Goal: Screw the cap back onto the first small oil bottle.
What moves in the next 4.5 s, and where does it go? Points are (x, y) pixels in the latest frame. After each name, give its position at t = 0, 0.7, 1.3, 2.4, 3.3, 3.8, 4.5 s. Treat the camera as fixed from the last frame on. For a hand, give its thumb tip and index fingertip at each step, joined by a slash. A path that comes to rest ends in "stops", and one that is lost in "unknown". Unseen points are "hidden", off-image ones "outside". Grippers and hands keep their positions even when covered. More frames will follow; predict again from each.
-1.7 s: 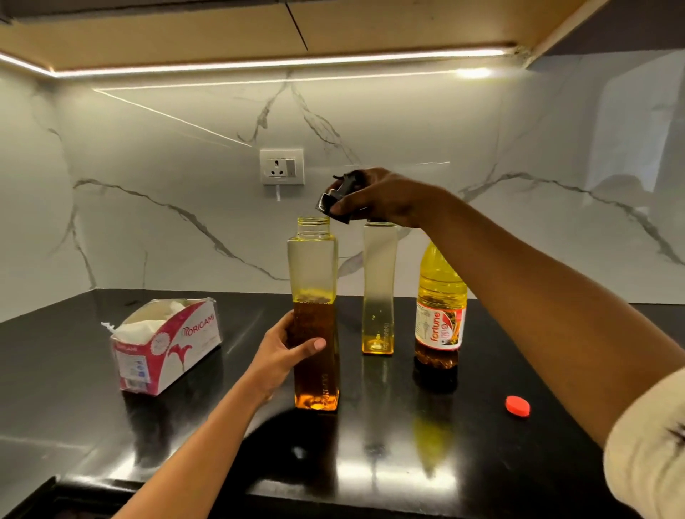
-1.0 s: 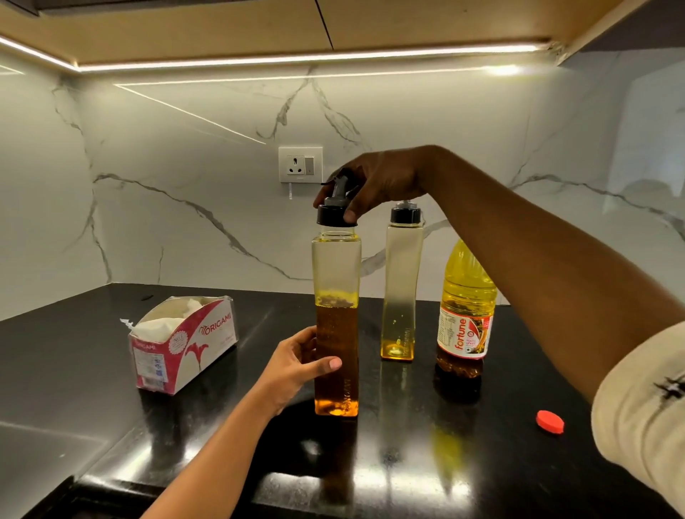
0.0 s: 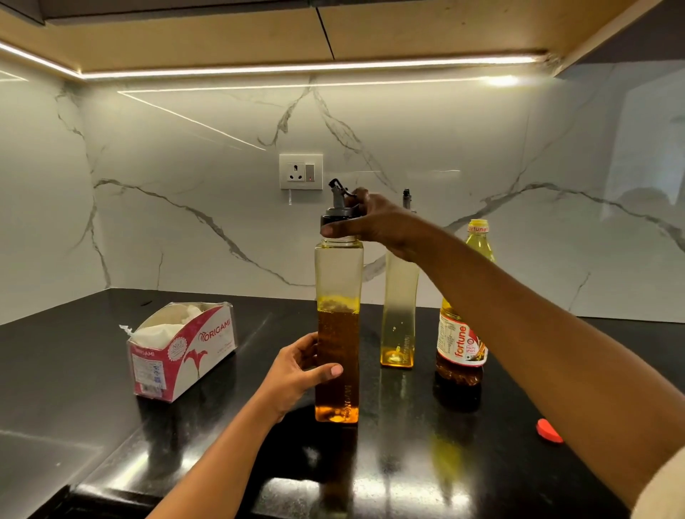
right hand: (325, 232)/(336, 209) (321, 235)/(333, 207) (331, 220)/(334, 202) (338, 226)/(327, 209) (325, 228)/(334, 210) (314, 223)/(336, 213) (343, 219)/(335, 207)

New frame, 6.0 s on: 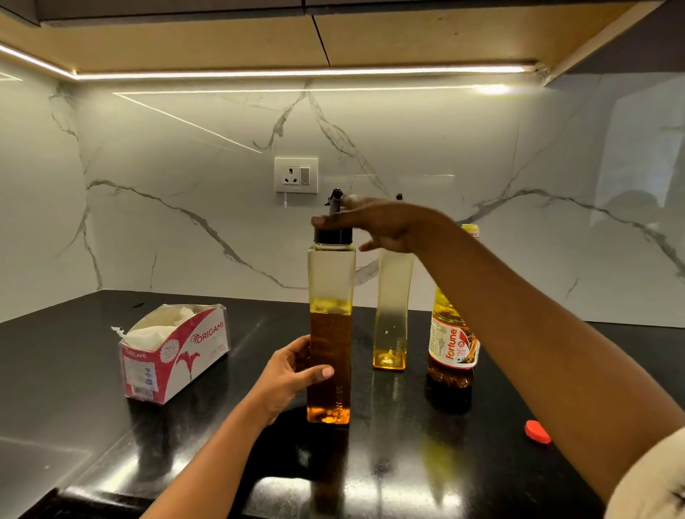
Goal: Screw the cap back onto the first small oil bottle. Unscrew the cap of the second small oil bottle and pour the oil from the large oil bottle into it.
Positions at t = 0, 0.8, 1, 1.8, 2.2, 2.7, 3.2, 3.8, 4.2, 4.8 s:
square clear oil dispenser bottle: (330, 332) (331, 332) (334, 332) (335, 330) (338, 330) (314, 307) (310, 302) stops
black pour spout cap: (333, 228) (331, 224) (333, 224) (335, 226) (337, 227) (316, 222) stops
square clear oil dispenser bottle: (393, 303) (393, 303) (393, 303) (393, 303) (393, 303) (393, 303) (393, 303) (390, 301) (390, 331) (396, 344)
black pour spout cap: (404, 222) (404, 222) (404, 222) (404, 222) (404, 222) (404, 222) (404, 222) (393, 224) (395, 235) (388, 236)
left hand: (336, 372)/(331, 341) (339, 372)/(331, 342) (343, 371)/(333, 340) (343, 371)/(333, 339) (339, 389)/(329, 347) (312, 354)/(303, 324) (287, 319)/(276, 294) (371, 312)/(384, 312) (376, 369)/(368, 342) (388, 372)/(372, 334)
right hand: (315, 227)/(328, 208) (308, 239)/(315, 229) (307, 236)/(319, 227) (309, 233)/(320, 224) (351, 361)/(358, 319) (321, 370)/(330, 335) (365, 340)/(368, 330) (396, 326)/(395, 322) (386, 371)/(388, 353) (353, 222)/(379, 212)

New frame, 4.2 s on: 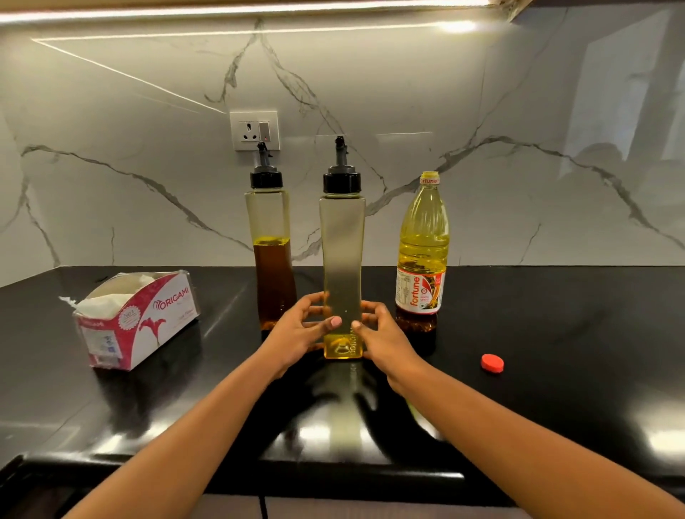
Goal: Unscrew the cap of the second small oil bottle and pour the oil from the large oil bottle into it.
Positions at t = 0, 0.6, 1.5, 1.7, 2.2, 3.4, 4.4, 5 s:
left hand: (341, 320)/(334, 296) (350, 321)/(336, 288) (356, 322)/(341, 289) (358, 322)/(338, 288) (357, 323)/(343, 291) (353, 328)/(343, 294) stops
right hand: (352, 322)/(353, 305) (303, 170)/(334, 161) (310, 157)/(324, 173) (329, 133)/(340, 158) (316, 132)/(310, 166) (348, 149)/(331, 152) (346, 161)/(317, 141) (315, 155)/(318, 145)

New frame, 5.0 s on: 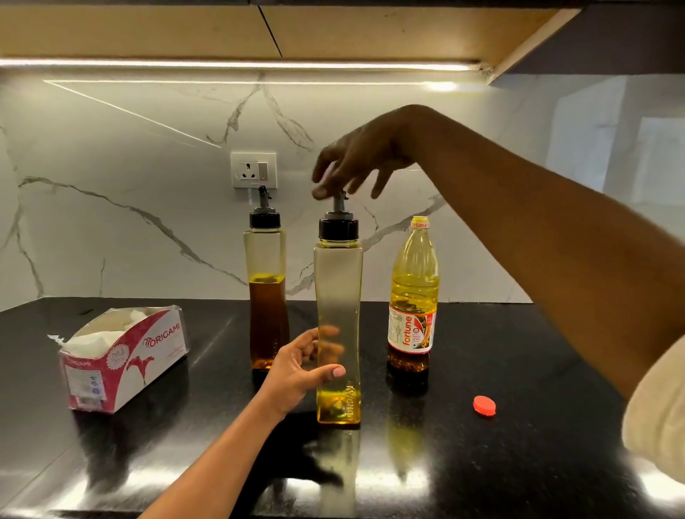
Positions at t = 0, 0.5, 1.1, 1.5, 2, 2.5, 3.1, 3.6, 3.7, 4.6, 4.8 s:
right hand: (316, 205)/(317, 192) (332, 219)/(309, 201) (319, 208)/(314, 196) (341, 231)/(312, 215) (340, 226)/(323, 217) (336, 230)/(326, 222) (348, 227)/(325, 224) (310, 225)/(341, 220) (331, 227)/(334, 222) (308, 204)/(310, 199) (307, 229)/(342, 220)

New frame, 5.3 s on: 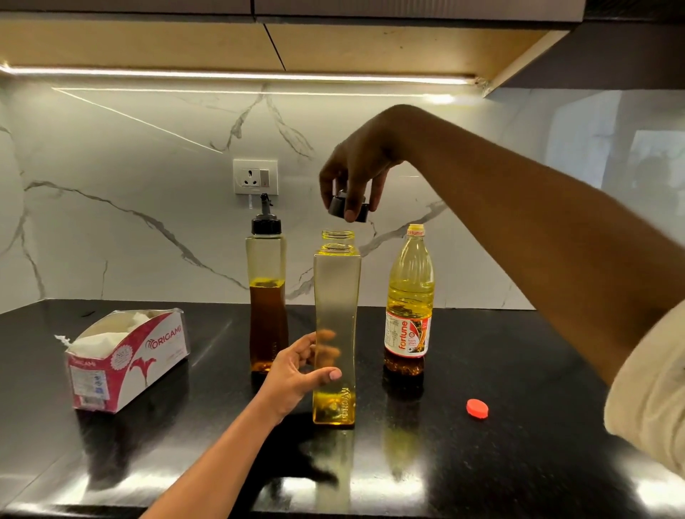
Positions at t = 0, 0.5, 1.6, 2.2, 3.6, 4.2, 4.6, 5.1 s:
square clear oil dispenser bottle: (336, 333) (345, 322) (350, 310) stops
black pour spout cap: (349, 208) (459, 294) (469, 381) stops
large Fortune oil bottle: (409, 302) (409, 302) (409, 302) (404, 302) (434, 227) (432, 212) (431, 208) (430, 206)
left hand: (341, 373)/(333, 337) (354, 364)/(342, 330) (360, 351)/(348, 322) (351, 349)/(345, 323) (342, 343)/(337, 312) stops
right hand: (350, 217)/(329, 206) (459, 301)/(445, 280) (417, 244)/(423, 248) (388, 237)/(391, 244) (364, 218)/(368, 217) (358, 214)/(365, 210) (353, 209)/(363, 209) (353, 210)/(363, 210)

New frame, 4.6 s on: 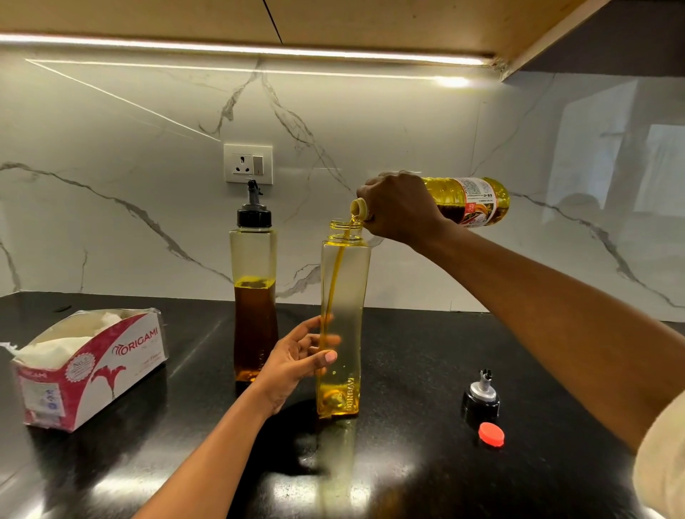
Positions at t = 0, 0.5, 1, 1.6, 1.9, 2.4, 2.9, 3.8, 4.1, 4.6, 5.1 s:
large Fortune oil bottle: (445, 201) (443, 200) (443, 198) (442, 196) (440, 192) (440, 191) (439, 187) (440, 181) (439, 179) stops

